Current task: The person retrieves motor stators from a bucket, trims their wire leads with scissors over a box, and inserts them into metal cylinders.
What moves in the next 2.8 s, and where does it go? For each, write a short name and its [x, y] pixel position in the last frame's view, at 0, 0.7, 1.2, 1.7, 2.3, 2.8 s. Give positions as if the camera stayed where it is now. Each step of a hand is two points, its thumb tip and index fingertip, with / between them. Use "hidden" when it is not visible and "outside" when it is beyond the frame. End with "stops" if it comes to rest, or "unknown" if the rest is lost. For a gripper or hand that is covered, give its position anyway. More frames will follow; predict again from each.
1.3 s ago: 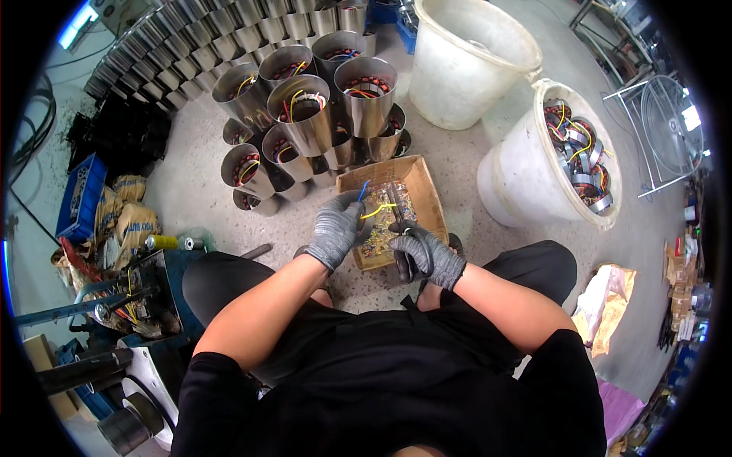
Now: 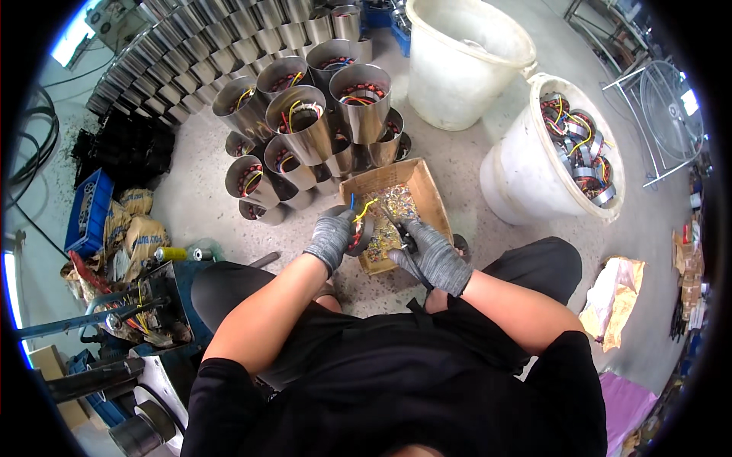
motor stator with colored wire leads: [358, 233] [373, 232] [314, 207] [204, 259] [265, 315] [301, 342]
black-handled scissors: [405, 238] [412, 239] [433, 183] [506, 112] [480, 117] [493, 113]
left hand: [362, 212]/[360, 210] [372, 209]/[376, 214] [265, 172]/[269, 173] [191, 254]/[201, 243] [245, 328]/[253, 321] [292, 337]/[285, 333]
right hand: [397, 253]/[402, 222] [400, 242]/[403, 247] [419, 197]/[419, 197] [497, 124]/[488, 129] [473, 124]/[465, 134] [488, 114]/[474, 109]

